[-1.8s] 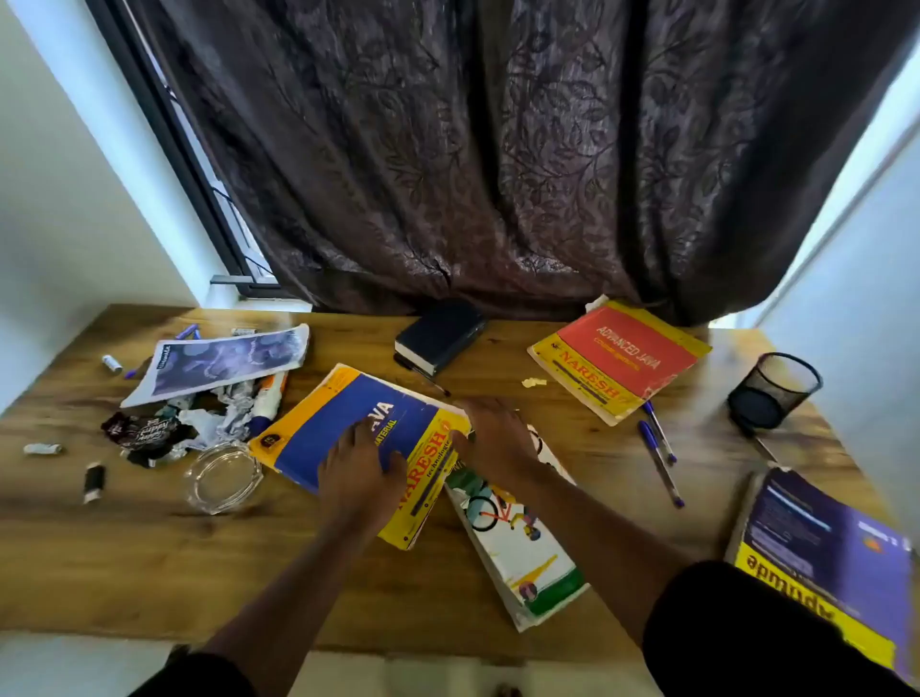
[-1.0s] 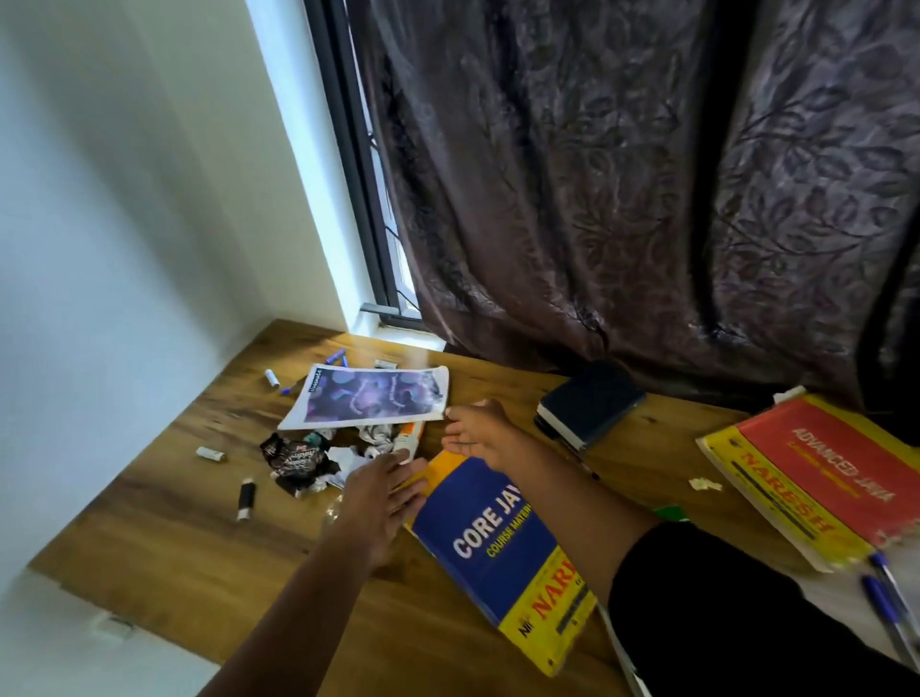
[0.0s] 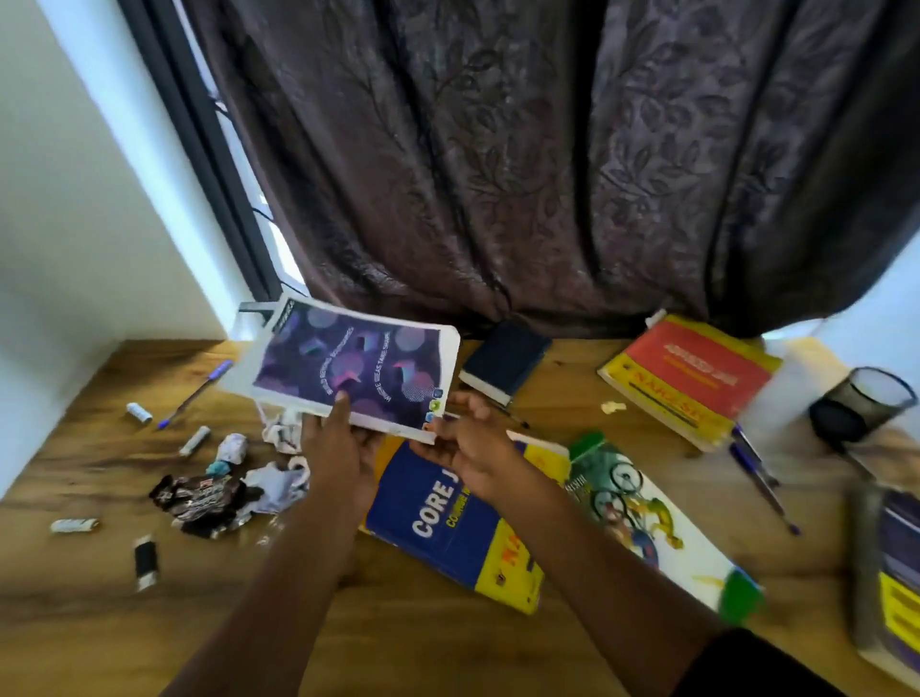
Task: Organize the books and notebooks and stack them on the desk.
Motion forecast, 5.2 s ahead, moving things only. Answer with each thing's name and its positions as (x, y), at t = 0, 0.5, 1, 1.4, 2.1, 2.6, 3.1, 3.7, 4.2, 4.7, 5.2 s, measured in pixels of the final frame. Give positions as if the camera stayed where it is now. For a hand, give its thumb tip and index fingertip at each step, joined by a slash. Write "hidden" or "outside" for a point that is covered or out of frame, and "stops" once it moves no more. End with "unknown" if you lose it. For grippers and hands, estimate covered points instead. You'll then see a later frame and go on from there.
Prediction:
purple patterned Classmate notebook: (349, 365) (507, 379) (558, 501) (532, 549) (504, 532) (530, 530) (522, 571) (628, 376) (641, 409) hidden hidden
green and white Mountain Biking notebook: (654, 527) (654, 527) (654, 527) (646, 557) (699, 492) (631, 554) (593, 551) (622, 488) (626, 498) (642, 569) (639, 589)
left hand: (350, 394)/(346, 394) (485, 426)/(483, 412) (525, 509)/(531, 484) (505, 573)/(505, 543) (478, 551)/(483, 526) (533, 522)/(552, 511) (577, 554)/(564, 513) (585, 514)/(598, 469) (603, 517)/(597, 486) (631, 580)/(609, 551) (621, 574)/(611, 587)
right hand: (430, 426)/(434, 406) (574, 461)/(576, 453) (676, 509)/(665, 508) (676, 549)/(687, 510) (723, 421)/(692, 412) (612, 495)/(586, 489) (573, 496)/(601, 410) (681, 498)/(675, 471) (682, 525)/(683, 493) (708, 572)/(707, 549) (705, 590)/(722, 554)

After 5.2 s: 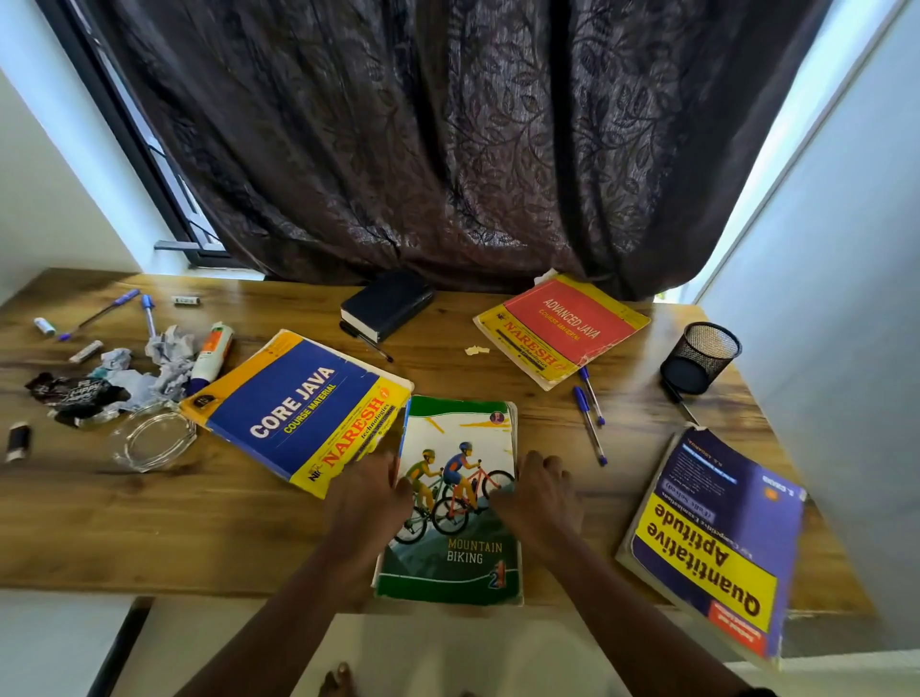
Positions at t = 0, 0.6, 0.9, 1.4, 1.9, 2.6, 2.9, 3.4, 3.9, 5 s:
blue and yellow Core Java book: (299, 411) (284, 400) (276, 389) (262, 364) (258, 314) (515, 310) (570, 293) (579, 299) (582, 291) (471, 393)
red and yellow Advanced Java book: (561, 326) (561, 326) (561, 326) (561, 326) (561, 326) (561, 326) (561, 326) (561, 326) (536, 372) (561, 357)
left hand: (407, 470)/(397, 480) (302, 432)/(287, 434) (282, 421)/(283, 427) (294, 404)/(266, 398) (285, 357)/(268, 330) (471, 340)/(468, 332) (498, 329)/(494, 317) (528, 318)/(505, 307) (530, 309)/(513, 306) (436, 431)/(430, 413)
right hand: (491, 494)/(521, 468) (383, 411)/(388, 386) (378, 395)/(385, 376) (375, 386)/(381, 370) (364, 331)/(378, 338) (557, 373)/(564, 358) (589, 351)/(596, 351) (588, 335)/(614, 343) (589, 325)/(607, 334) (521, 432)/(531, 418)

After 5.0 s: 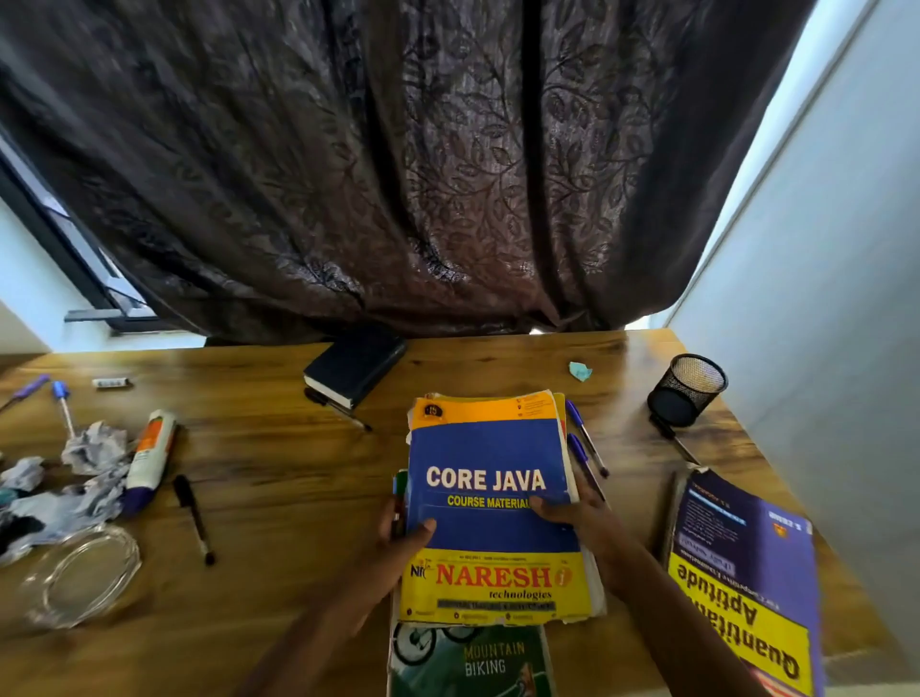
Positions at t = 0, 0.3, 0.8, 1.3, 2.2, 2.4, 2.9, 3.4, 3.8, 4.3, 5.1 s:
blue and yellow Core Java book: (492, 506) (487, 522) (431, 520) (339, 524) (516, 532) (517, 530) (506, 520) (508, 504) (510, 506) (510, 536) (523, 564)
red and yellow Advanced Java book: (561, 417) (491, 403) (513, 431) (433, 424) (568, 438) (569, 436) (560, 446) hidden hidden hidden hidden
left hand: (436, 520)/(425, 496) (420, 542)/(406, 532) (376, 525)/(361, 522) (271, 538)/(265, 535) (454, 555)/(445, 543) (458, 553)/(449, 540) (449, 541)/(429, 511) (456, 506)/(433, 481) (456, 508)/(431, 473) (454, 546)/(431, 511) (530, 574)/(506, 520)
right hand: (530, 506)/(535, 483) (519, 529)/(533, 500) (472, 527)/(480, 505) (378, 522)/(389, 508) (540, 527)/(553, 502) (549, 519)/(554, 497) (542, 489)/(559, 486) (544, 476)/(565, 473) (546, 473)/(565, 466) (547, 504)/(577, 499) (665, 539)/(676, 523)

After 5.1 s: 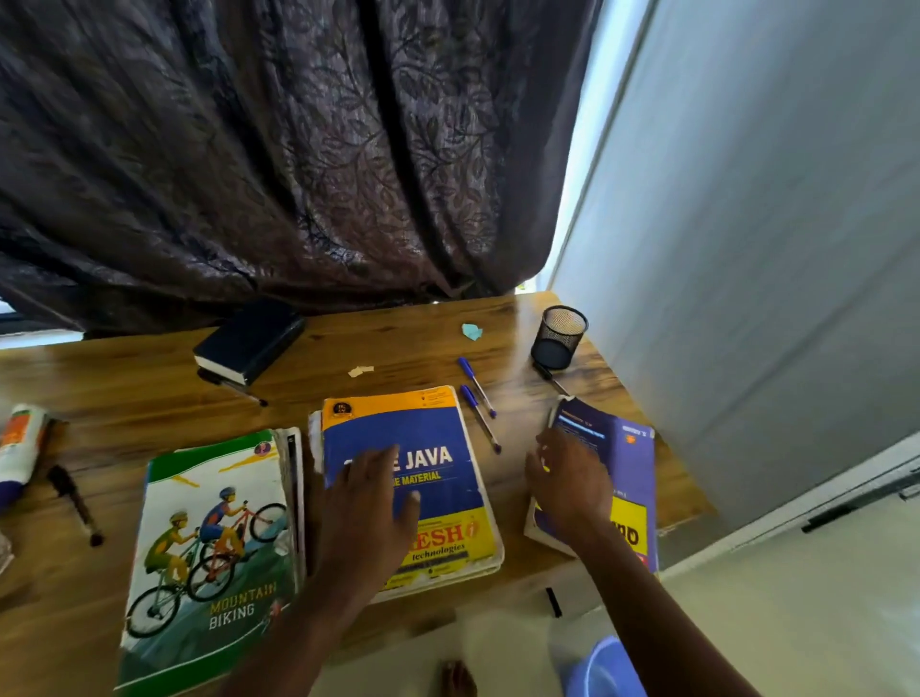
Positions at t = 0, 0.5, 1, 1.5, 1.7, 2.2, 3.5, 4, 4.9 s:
purple Quantitative Aptitude book: (601, 481) (596, 486) (593, 487) (574, 434) (567, 406) (451, 408) (406, 481) (411, 471) (411, 471)
left hand: (414, 493)/(393, 453) (561, 501)/(560, 457) (587, 498)/(569, 456) (576, 411)/(565, 381) (554, 356)/(515, 273) (458, 342)/(447, 336) (353, 510)/(357, 533) (329, 514)/(337, 507) (261, 367)/(224, 352)
right hand: (531, 450)/(541, 438) (600, 466)/(644, 451) (628, 457)/(632, 461) (604, 381)/(618, 374) (569, 361)/(582, 339) (446, 349)/(437, 309) (430, 445)/(430, 434) (442, 380)/(447, 378) (272, 316)/(300, 306)

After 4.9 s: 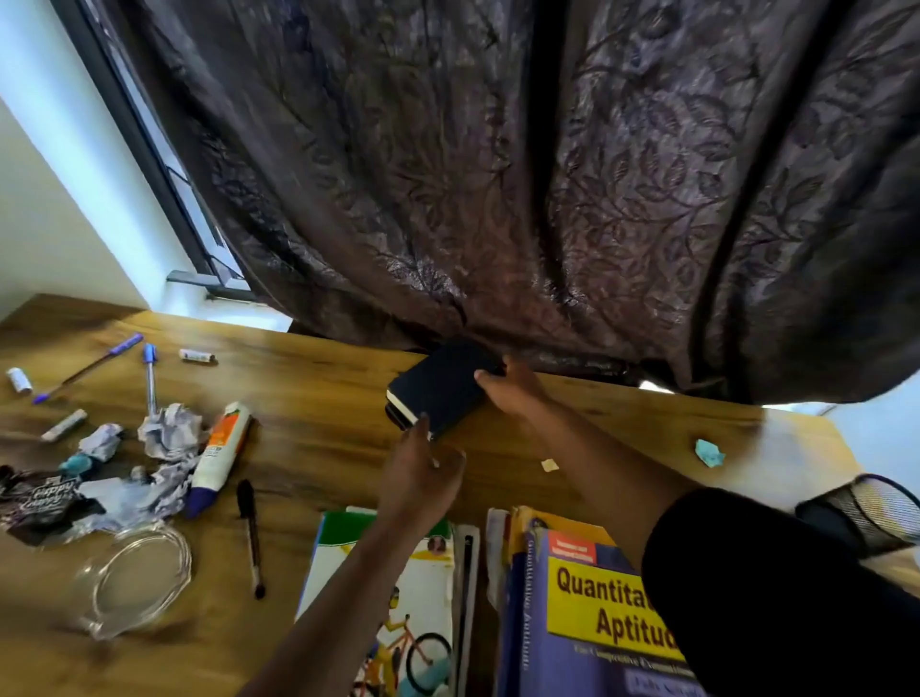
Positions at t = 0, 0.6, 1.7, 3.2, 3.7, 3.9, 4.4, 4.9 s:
blue and yellow Core Java book: (517, 575) (517, 575) (517, 575) (517, 575) outside outside outside outside
purple Quantitative Aptitude book: (611, 632) (611, 632) (611, 632) (611, 632) outside outside outside outside
small dark navy diary: (443, 385) (440, 388) (506, 416) (634, 695) (630, 682) (647, 677) (657, 673) (645, 653)
left hand: (460, 449)/(423, 409) (434, 494)/(383, 444) (452, 449)/(452, 466) outside/(540, 688) outside/(569, 678) outside/(596, 695) outside/(575, 633) outside/(577, 616)
right hand: (475, 369)/(503, 358) (440, 370)/(488, 359) (523, 424)/(533, 418) outside/(707, 666) outside/(677, 669) outside/(693, 649) outside/(706, 618) outside/(711, 597)

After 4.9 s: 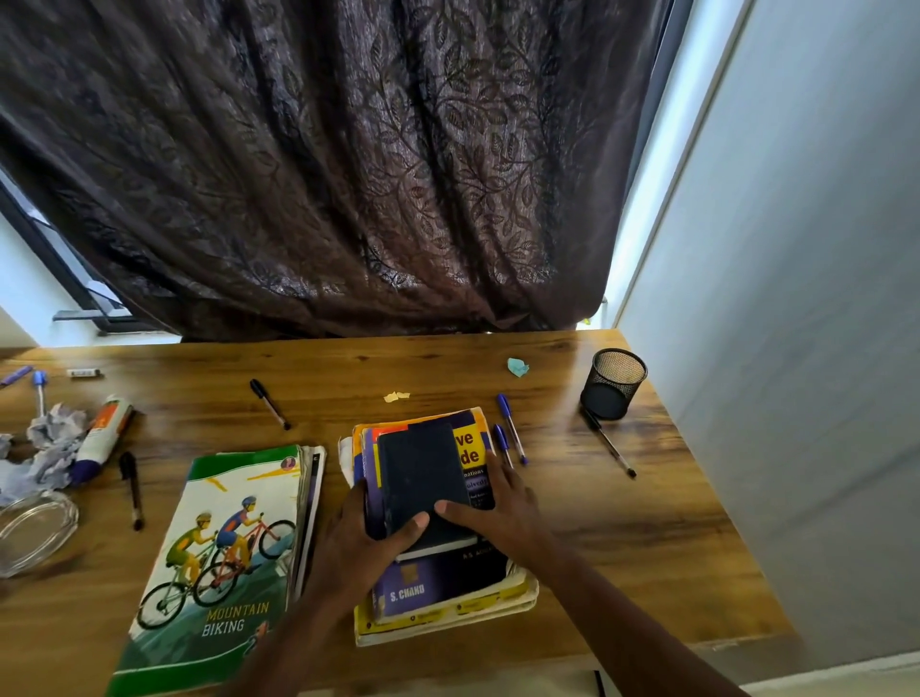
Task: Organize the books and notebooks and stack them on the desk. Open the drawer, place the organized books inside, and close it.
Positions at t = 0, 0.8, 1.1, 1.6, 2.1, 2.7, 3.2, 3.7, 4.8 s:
green and white Mountain Biking notebook: (218, 560) (218, 560) (218, 560) (234, 561) (243, 556) (244, 557) (246, 556) (244, 557) (234, 552)
left hand: (420, 514)/(385, 478) (423, 508)/(378, 477) (323, 533)/(286, 492) (195, 568)/(177, 533) (194, 551)/(197, 512) (195, 545)/(187, 502) (196, 555)/(184, 498) (200, 560)/(184, 507) outside
right hand: (438, 505)/(488, 447) (432, 502)/(476, 453) (395, 495)/(403, 444) (286, 554)/(299, 521) (298, 538)/(305, 504) (290, 540)/(309, 494) (284, 555)/(310, 478) (284, 554)/(301, 519) outside

